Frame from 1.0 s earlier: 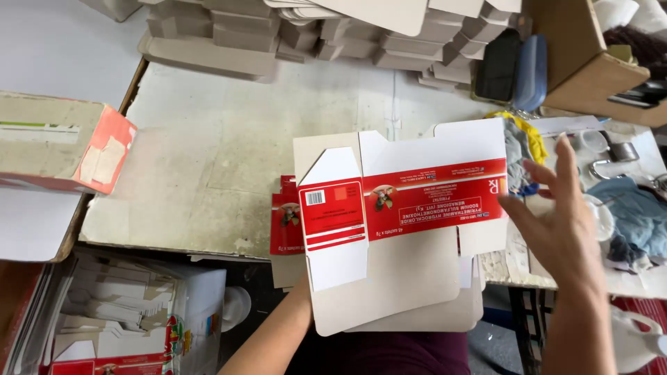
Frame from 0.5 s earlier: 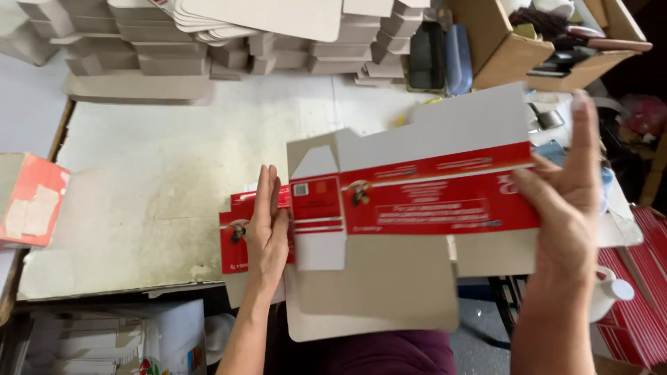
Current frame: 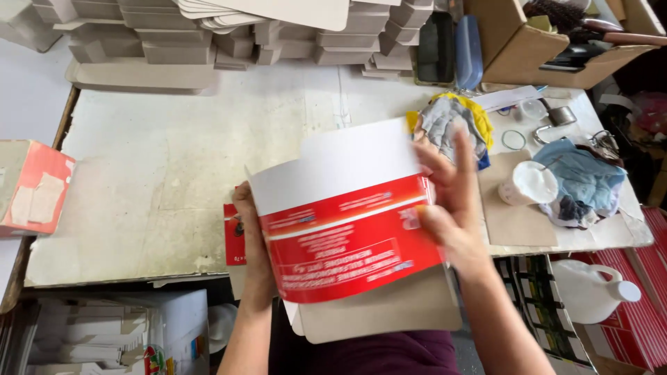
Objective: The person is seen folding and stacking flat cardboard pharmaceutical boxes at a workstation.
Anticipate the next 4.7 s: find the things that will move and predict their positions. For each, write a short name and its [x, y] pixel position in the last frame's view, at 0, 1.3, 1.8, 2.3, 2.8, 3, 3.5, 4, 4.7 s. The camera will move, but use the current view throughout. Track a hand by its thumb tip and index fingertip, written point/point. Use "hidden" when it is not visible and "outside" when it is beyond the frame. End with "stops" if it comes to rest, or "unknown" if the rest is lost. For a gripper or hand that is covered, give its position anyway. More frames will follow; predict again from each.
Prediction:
red and white cardboard medicine box: [349, 240] [341, 241] [336, 250] [342, 252] [345, 251] [350, 250] [368, 245] [349, 255] [350, 268]
left hand: [250, 203]/[267, 185] [323, 242]/[262, 196] [322, 248]/[271, 203] [323, 253]/[274, 202] [325, 252]/[272, 209] [327, 249]/[276, 222] [338, 253]/[287, 234] [332, 215]/[347, 169] [339, 198]/[344, 179]
right hand: [422, 208]/[464, 129] [380, 208]/[418, 151] [487, 190]/[490, 166] [473, 191]/[470, 174] [462, 194]/[439, 183] [467, 176]/[460, 164] [327, 241]/[282, 207] [397, 215]/[440, 167] [420, 226]/[483, 166]

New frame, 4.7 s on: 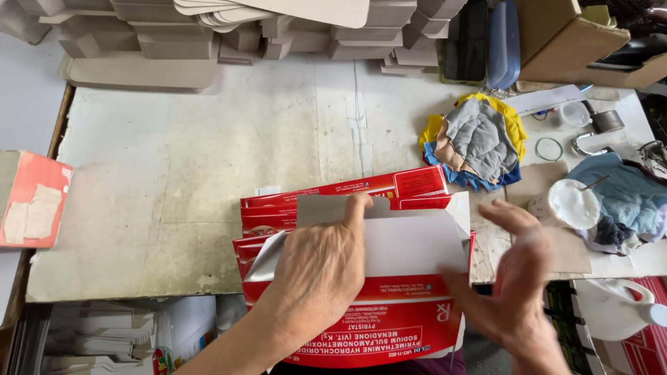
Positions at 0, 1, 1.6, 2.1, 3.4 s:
red and white cardboard medicine box: [360, 292] [394, 297] [387, 303] [346, 265] [255, 268]
red and white cardboard medicine box: [307, 10] [307, 10] [307, 10] [307, 10] [394, 249]
left hand: [352, 229]/[359, 204] [405, 284]/[385, 279] [393, 293]/[379, 285] [348, 242]/[352, 199] [307, 247]/[288, 216]
right hand: [444, 267]/[527, 208] [405, 249]/[382, 163] [467, 219]/[462, 164] [407, 203]/[408, 162] [526, 192]/[594, 138]

